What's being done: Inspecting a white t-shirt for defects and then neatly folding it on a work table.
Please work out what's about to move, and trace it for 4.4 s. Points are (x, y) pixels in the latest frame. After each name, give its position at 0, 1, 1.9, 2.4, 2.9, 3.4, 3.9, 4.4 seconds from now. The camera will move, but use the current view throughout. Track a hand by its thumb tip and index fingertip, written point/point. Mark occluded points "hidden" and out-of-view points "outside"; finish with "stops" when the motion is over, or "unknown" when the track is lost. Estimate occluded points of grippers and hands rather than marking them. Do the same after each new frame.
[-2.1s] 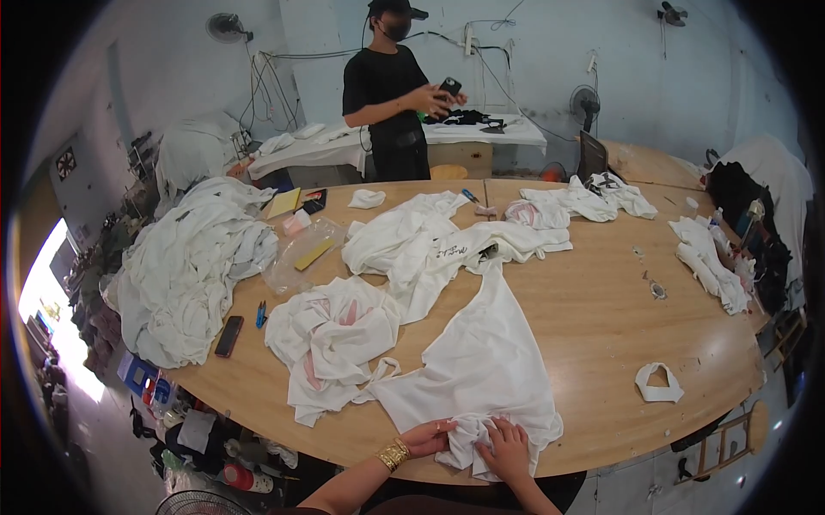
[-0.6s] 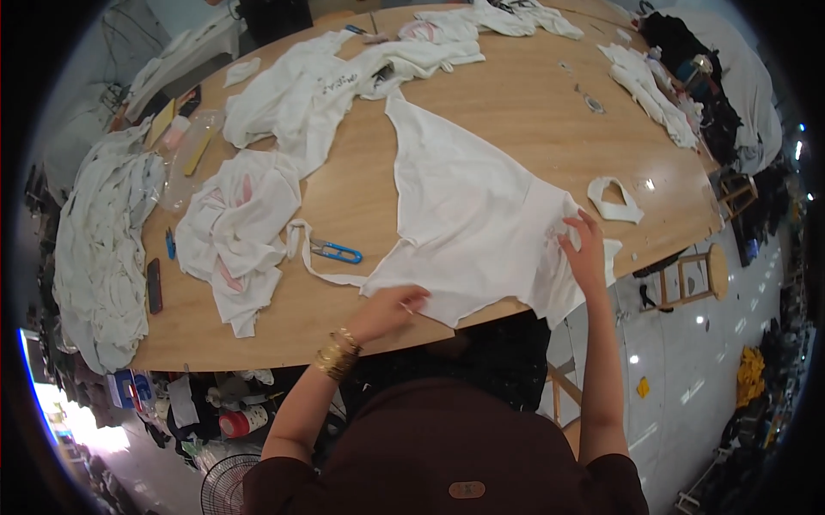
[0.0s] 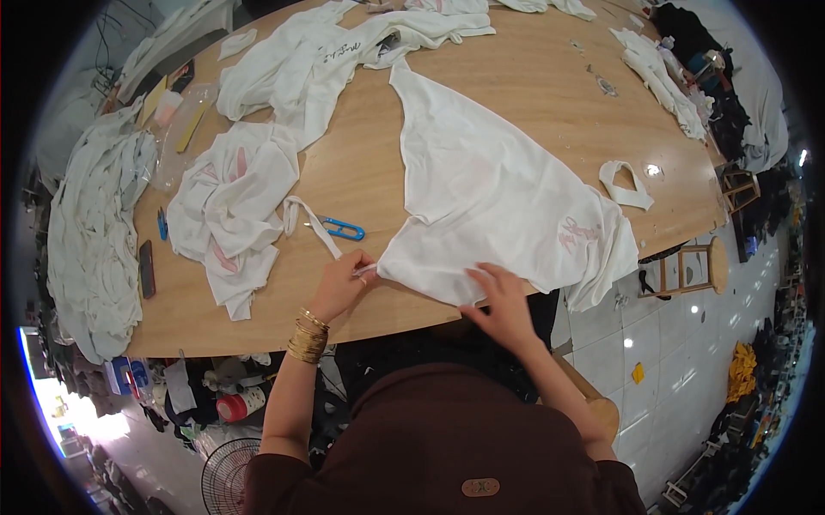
white t-shirt panel with small pink logo: (496, 206) (487, 200) (527, 242) (481, 99) (564, 49) (536, 62) (507, 40) (452, 181)
narrow white fabric strip: (309, 221) (290, 214) stops
left hand: (369, 273)/(365, 262) (509, 210)/(532, 192) (499, 158)/(494, 96) outside outside outside (227, 103)/(242, 66) (334, 236)/(308, 218)
right hand: (479, 294)/(479, 280) (539, 224)/(545, 205) (537, 127)/(537, 102) (656, 72)/(653, 62) (701, 103)/(701, 103) (726, 66)/(720, 61) (740, 205)/(743, 187) (611, 271)/(609, 269)

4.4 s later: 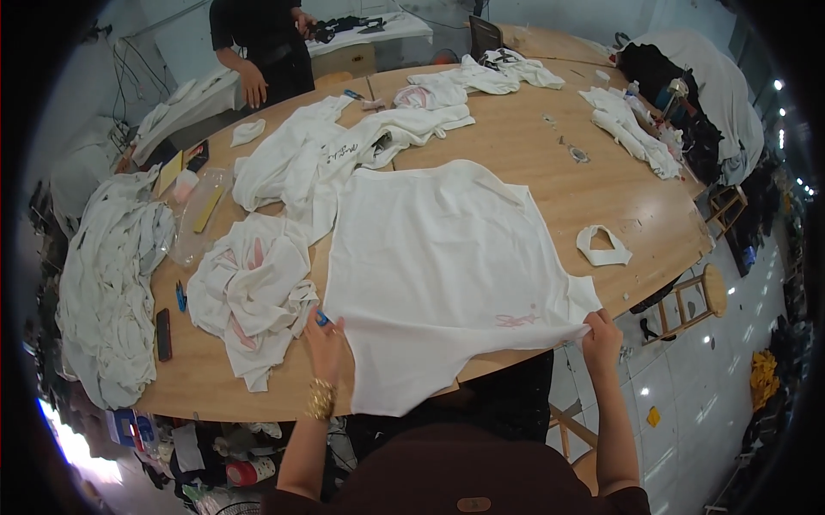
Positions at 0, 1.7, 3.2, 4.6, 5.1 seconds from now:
white t-shirt panel with small pink logo: (438, 270) (409, 145) (434, 262) (441, 308) (441, 288)
left hand: (339, 323)/(315, 307) (204, 210)/(241, 197) (288, 339)/(297, 333) (360, 442)/(365, 436) (284, 354)/(281, 342)
right hand: (591, 327)/(588, 326) (679, 201)/(679, 190) (604, 272)/(601, 263) (619, 336)/(621, 328) (615, 284)/(615, 276)

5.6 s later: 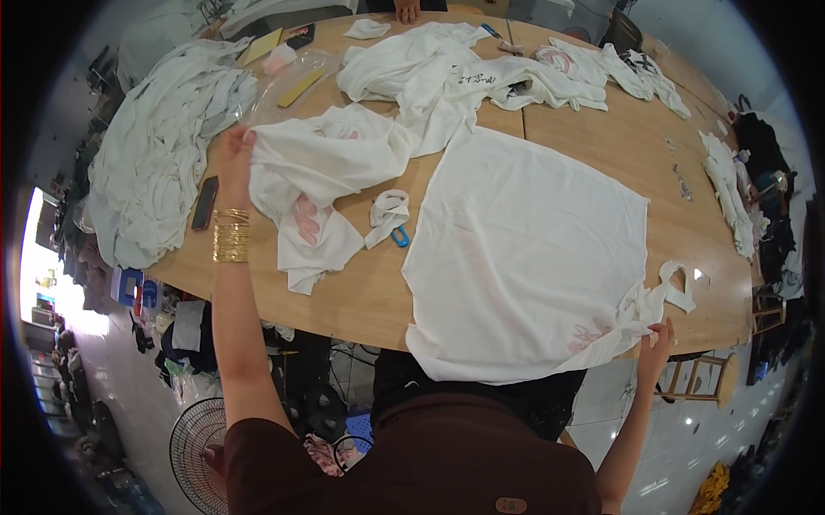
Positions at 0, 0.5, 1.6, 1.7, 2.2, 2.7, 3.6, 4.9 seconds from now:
white t-shirt panel with small pink logo: (528, 257) (521, 259) (553, 244) (554, 247) (551, 265) (547, 262) (542, 257) (543, 253)
white t-shirt panel with large pink script: (322, 152) (342, 155) stops
left hand: (253, 134)/(252, 132) (293, 222)/(291, 202) (480, 331)/(510, 306) (466, 347)/(493, 326) (397, 341)/(405, 333) (398, 353)/(406, 349) (416, 350)/(420, 345) (502, 323)/(496, 319)
right hand: (648, 335)/(653, 330) (642, 360)/(649, 352) (669, 326)/(670, 321) (662, 328)/(664, 323) (655, 344)/(661, 338) (680, 314)/(677, 308) (637, 321)/(635, 317) (594, 390)/(596, 386)

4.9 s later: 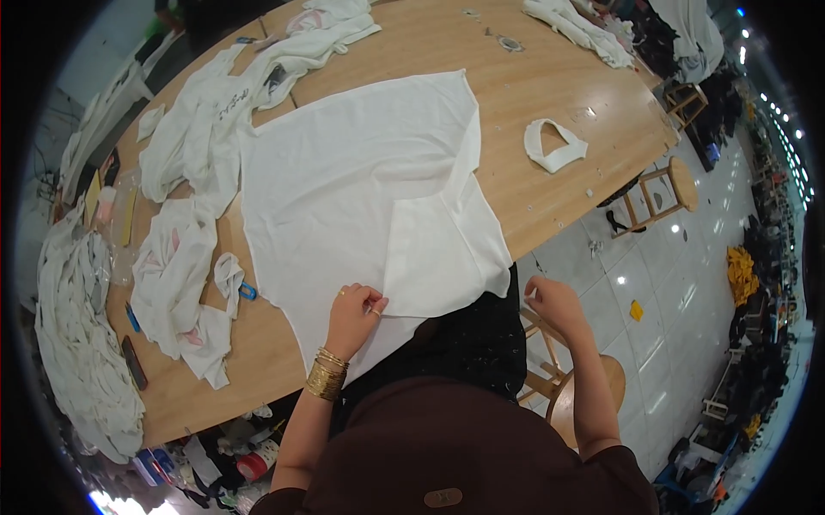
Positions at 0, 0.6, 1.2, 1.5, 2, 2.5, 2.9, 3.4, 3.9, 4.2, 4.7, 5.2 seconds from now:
white t-shirt panel with small pink logo: (367, 219) (382, 206) stops
white t-shirt panel with large pink script: (174, 268) (162, 278) (163, 285) (157, 285) (119, 313) (82, 310) (110, 261) (93, 211) (129, 188) (132, 153) (112, 220) (163, 173)
left hand: (383, 302)/(376, 302) (173, 303)/(152, 299) (162, 312)/(165, 314) (120, 311)/(126, 308) (58, 347)/(56, 334) unknown
right hand: (530, 298)/(531, 293) (428, 253)/(421, 226) (445, 229)/(440, 205) unknown

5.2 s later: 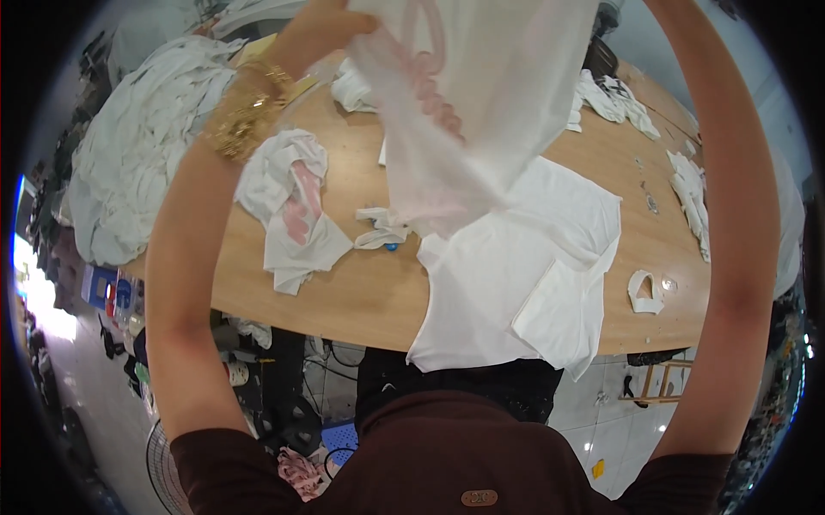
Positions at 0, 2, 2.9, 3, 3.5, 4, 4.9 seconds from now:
white t-shirt panel with large pink script: (464, 109) (632, 71) (312, 180) (293, 176) stops
small white fabric piece: (357, 44) (357, 44) (357, 44) (357, 44) (357, 44) (357, 44) (468, 66)
left hand: (365, 18)/(364, 13) (289, 197)/(271, 177) (278, 178)/(269, 165) (340, 153)/(343, 145) (377, 147)/(381, 150) (382, 152)/(381, 153) (372, 140)/(371, 141)

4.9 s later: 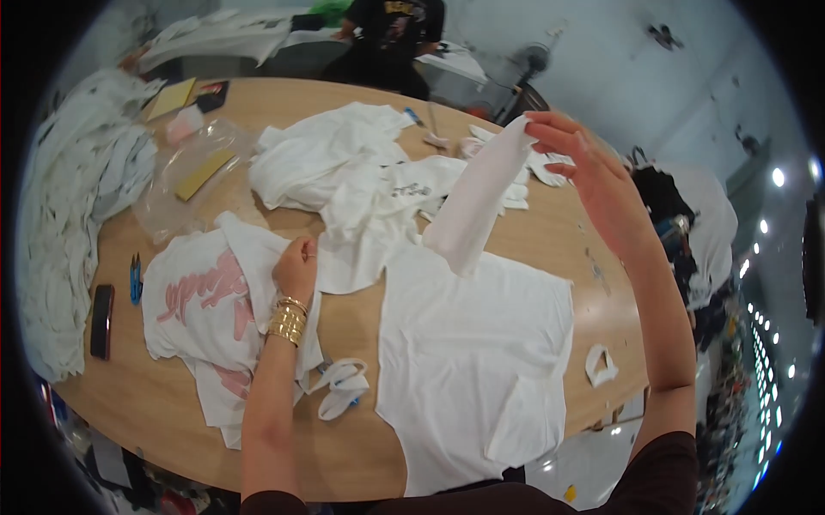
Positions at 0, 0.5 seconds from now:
small white fabric piece: (477, 200) (582, 381)
left hand: (311, 244)/(309, 243) (528, 354)/(528, 348)
right hand: (577, 133)/(534, 131) (671, 337)/(633, 337)

